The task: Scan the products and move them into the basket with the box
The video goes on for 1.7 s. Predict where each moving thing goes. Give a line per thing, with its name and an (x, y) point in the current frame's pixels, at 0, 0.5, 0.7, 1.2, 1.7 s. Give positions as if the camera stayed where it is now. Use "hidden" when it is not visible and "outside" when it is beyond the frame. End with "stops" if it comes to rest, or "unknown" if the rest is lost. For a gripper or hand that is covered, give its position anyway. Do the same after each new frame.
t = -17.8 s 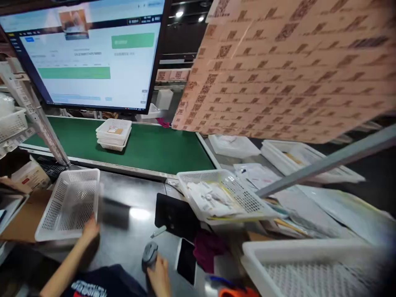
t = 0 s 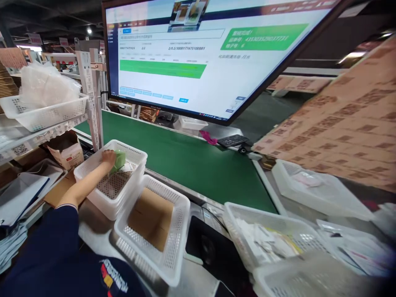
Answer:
gray barcode scanner: hidden hidden hidden (202, 248) (185, 272)

